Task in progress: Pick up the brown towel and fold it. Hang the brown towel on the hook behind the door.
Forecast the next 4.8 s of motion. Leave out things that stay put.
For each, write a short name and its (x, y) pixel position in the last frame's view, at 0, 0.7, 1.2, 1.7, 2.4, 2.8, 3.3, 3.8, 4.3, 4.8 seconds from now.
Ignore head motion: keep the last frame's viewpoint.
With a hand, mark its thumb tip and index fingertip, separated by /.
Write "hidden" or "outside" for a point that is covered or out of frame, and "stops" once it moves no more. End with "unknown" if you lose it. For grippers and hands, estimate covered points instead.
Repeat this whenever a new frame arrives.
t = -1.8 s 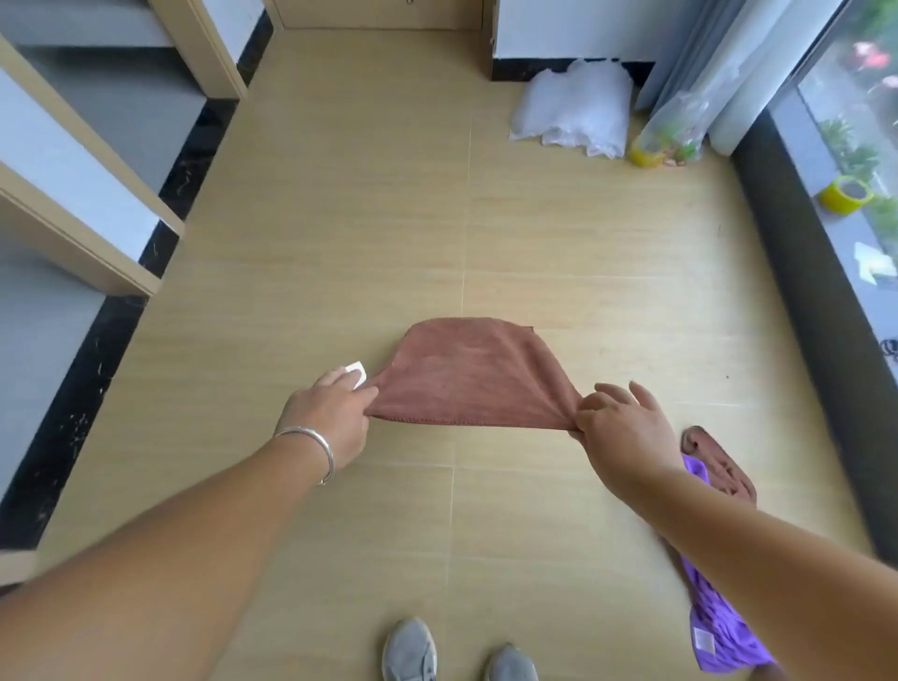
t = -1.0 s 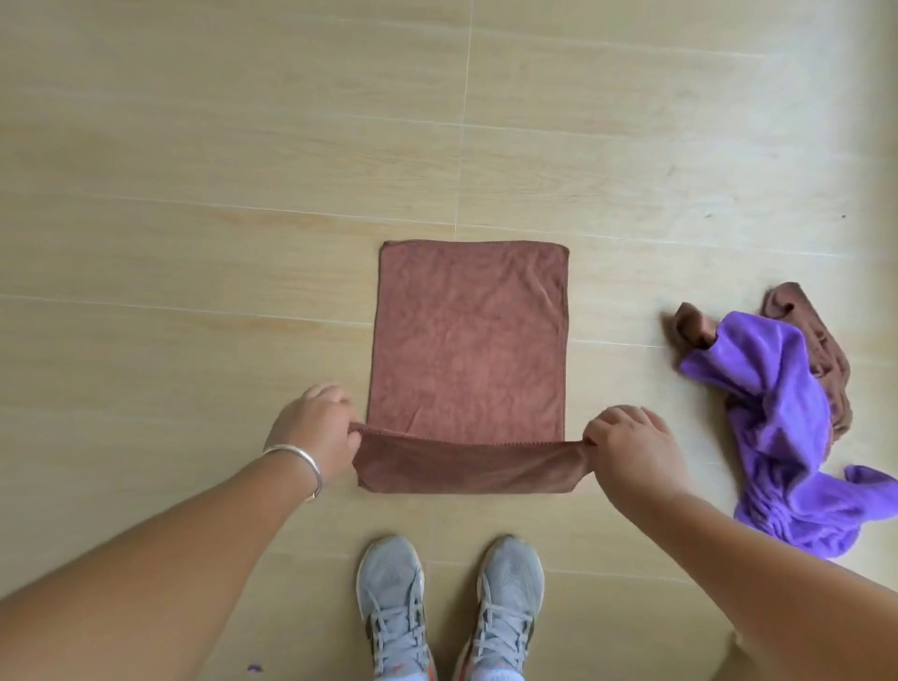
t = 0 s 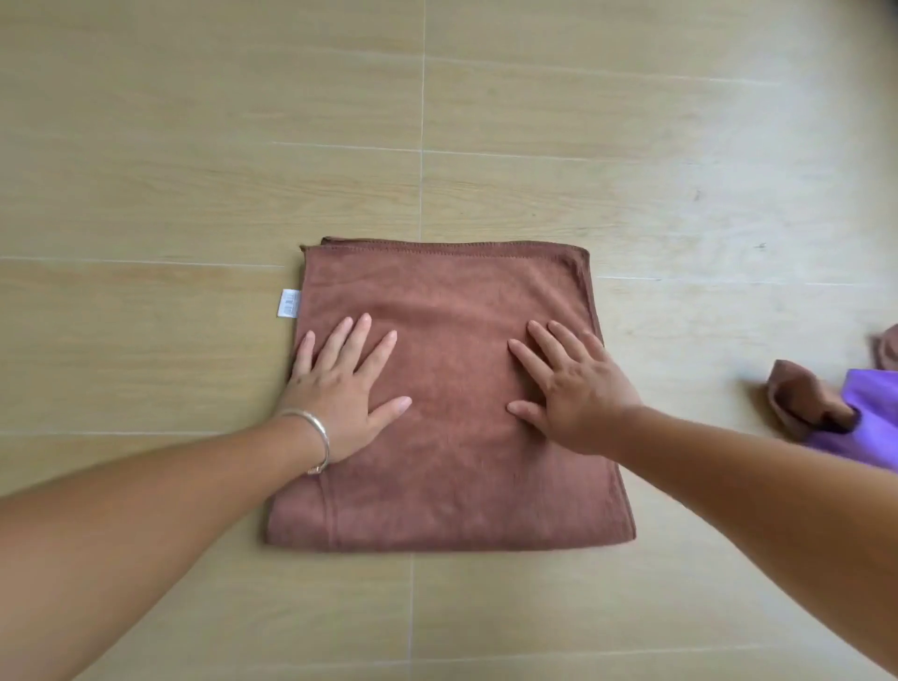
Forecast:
brown towel: (452, 397) (445, 367) (444, 364) (429, 375) hidden hidden hidden hidden hidden hidden
left hand: (403, 394)/(385, 329) (335, 532)/(340, 441) (318, 506)/(338, 443) (170, 493)/(211, 390) unknown
right hand: (511, 398)/(518, 334) (528, 527)/(524, 437) (555, 508)/(537, 447) (692, 443)/(650, 366) unknown

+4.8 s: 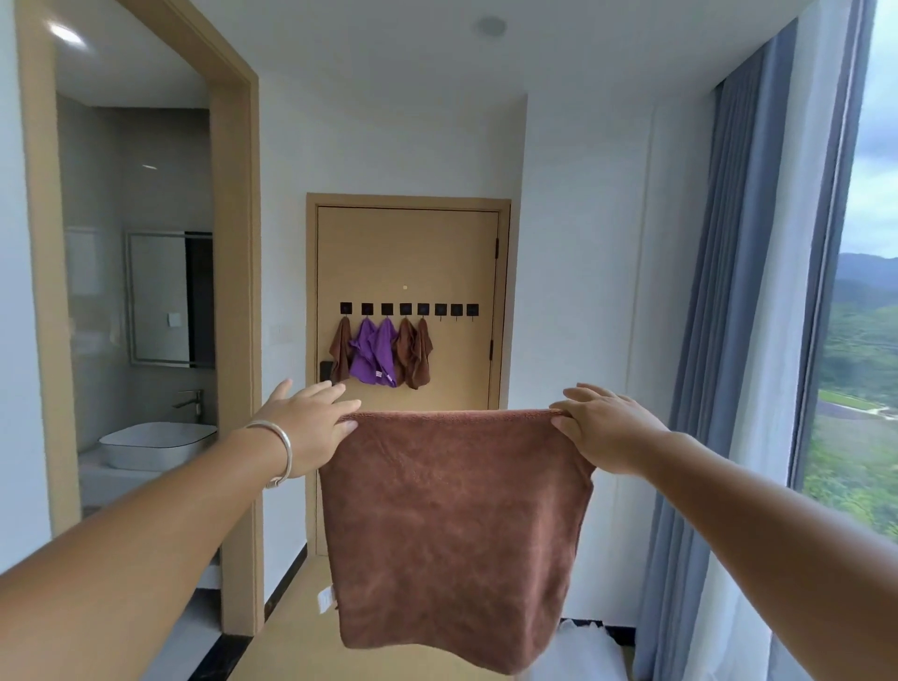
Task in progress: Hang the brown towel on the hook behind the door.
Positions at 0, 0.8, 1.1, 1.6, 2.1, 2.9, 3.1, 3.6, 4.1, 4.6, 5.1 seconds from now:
brown towel: (455, 534) (451, 427) (446, 413) (426, 385) (422, 379) (431, 359) (430, 350) (432, 342) (435, 339) (442, 350) (440, 349)
left hand: (351, 414)/(359, 395) (387, 363)/(388, 354) (392, 361)/(393, 354) (386, 346)/(387, 340) (388, 349)/(390, 344) (407, 334)/(409, 328) (410, 325)/(411, 321) (416, 321)/(424, 318) (425, 316)/(426, 318) (433, 344)/(434, 341) (439, 326)/(442, 316)
right hand: (553, 412)/(545, 408) (502, 360)/(498, 362) (493, 361)/(490, 365) (464, 344)/(464, 348) (455, 347)/(455, 349) (458, 335)/(460, 336) (458, 327)/(461, 330) (461, 316)/(458, 317) (452, 320)/(450, 319) (448, 341)/(444, 330) (459, 340)/(457, 334)

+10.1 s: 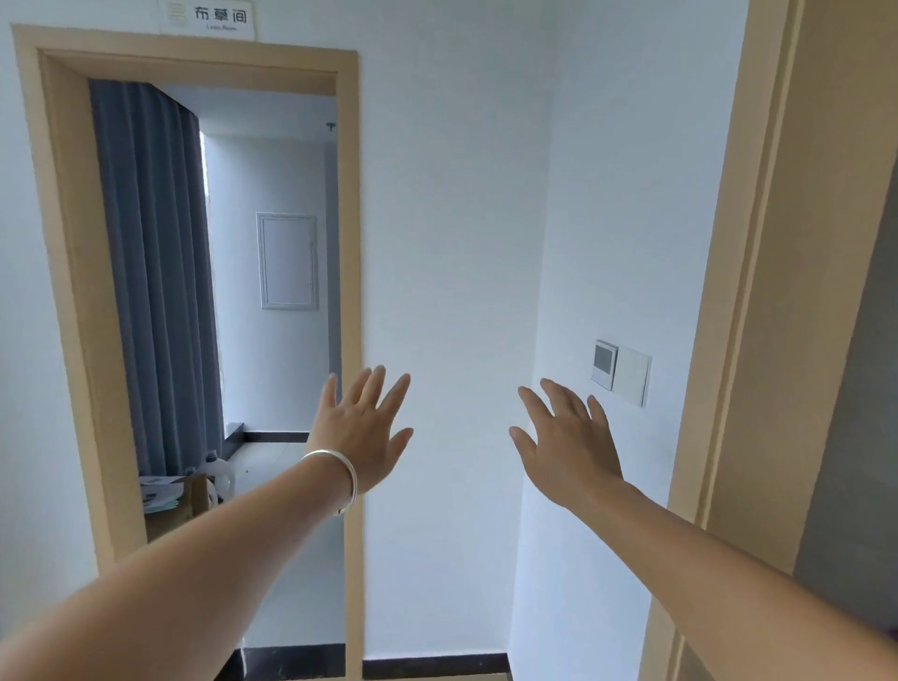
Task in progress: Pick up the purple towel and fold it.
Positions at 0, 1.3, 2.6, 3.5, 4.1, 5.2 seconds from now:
left hand: (409, 423)/(404, 368) (109, 392)/(80, 362) outside outside outside unknown
right hand: (517, 423)/(524, 384) (185, 371)/(175, 353) outside outside outside unknown

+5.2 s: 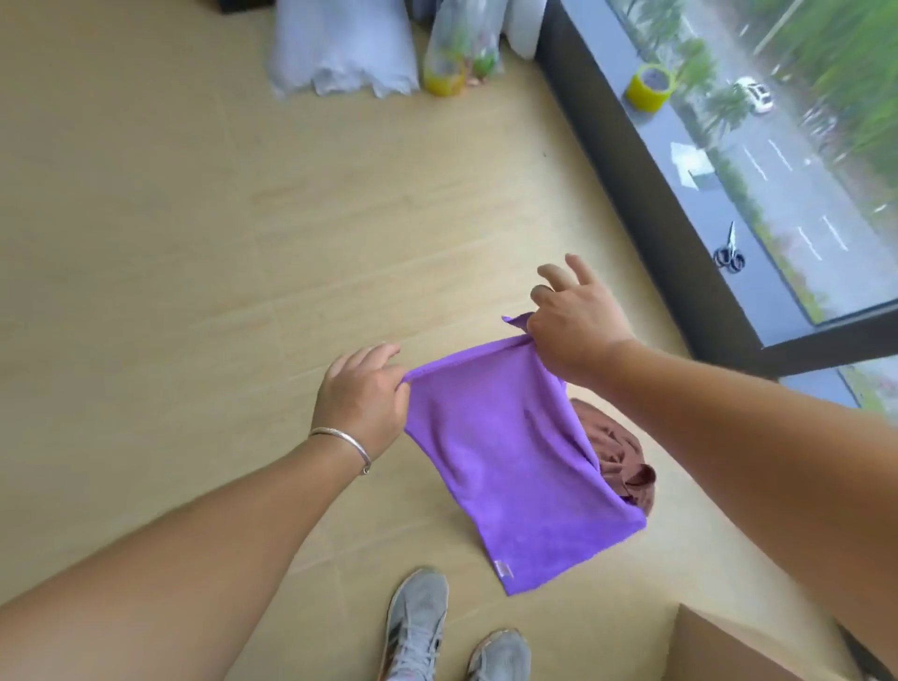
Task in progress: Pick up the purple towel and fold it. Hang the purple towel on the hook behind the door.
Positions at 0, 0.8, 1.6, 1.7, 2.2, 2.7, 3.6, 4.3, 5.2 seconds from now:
purple towel: (516, 463) (96, 367) (327, 532) (328, 529) (346, 497) (345, 467) (344, 445) (295, 528) hidden
left hand: (395, 386)/(399, 390) outside (241, 665)/(245, 659) (241, 620)/(243, 617) (292, 439)/(277, 413) (322, 473)/(310, 441) (282, 551)/(291, 507) (194, 531)/(187, 487) unknown
right hand: (542, 325)/(537, 335) (346, 324)/(339, 322) (447, 573)/(434, 576) (429, 538)/(422, 540) (389, 411)/(386, 389) (382, 454)/(381, 418) (409, 493)/(400, 469) (378, 468)/(379, 426) unknown

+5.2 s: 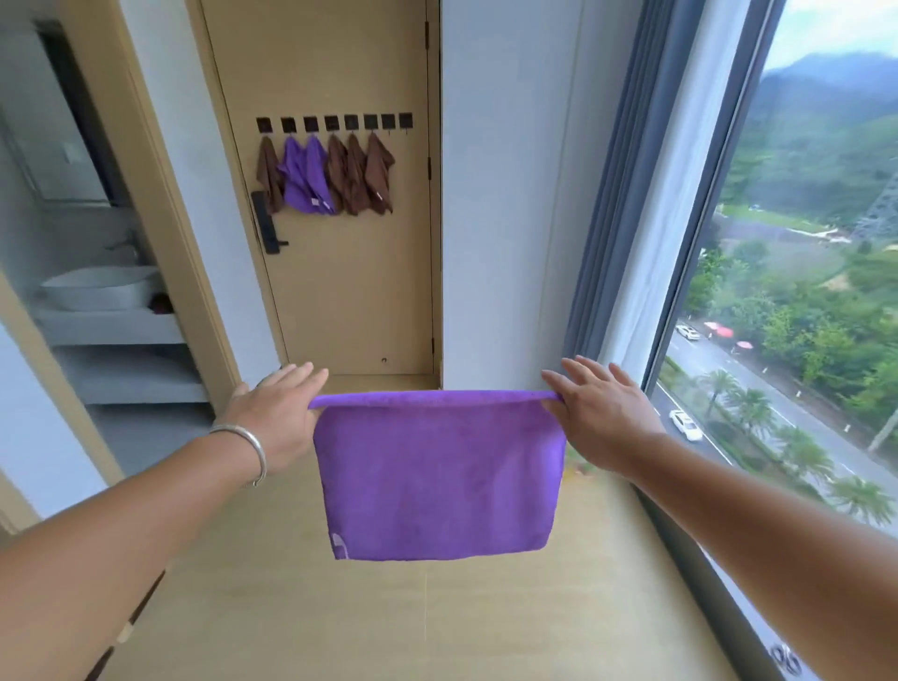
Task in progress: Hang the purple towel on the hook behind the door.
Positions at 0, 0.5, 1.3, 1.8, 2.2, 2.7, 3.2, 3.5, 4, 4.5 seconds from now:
purple towel: (439, 475) (391, 376) (325, 300) (366, 237) (361, 231) (328, 207) (339, 204) (353, 189) (365, 193) (373, 181)
left hand: (317, 396)/(322, 364) (190, 201)/(205, 195) (177, 173)/(179, 147) (266, 153)/(265, 137) (278, 170)/(282, 155) (265, 155)/(267, 140) (286, 159)/(289, 146) (306, 150)/(309, 136) (330, 157)/(332, 149) (343, 146)/(348, 137)
right hand: (546, 395)/(543, 369) (525, 188)/(524, 170) (414, 164)/(423, 162) (429, 149)/(434, 148) (410, 162)/(415, 159) (372, 151)/(380, 152) (374, 155)/(381, 156) (385, 144)/(391, 146) (396, 157)/(401, 159) (402, 146)/(409, 147)

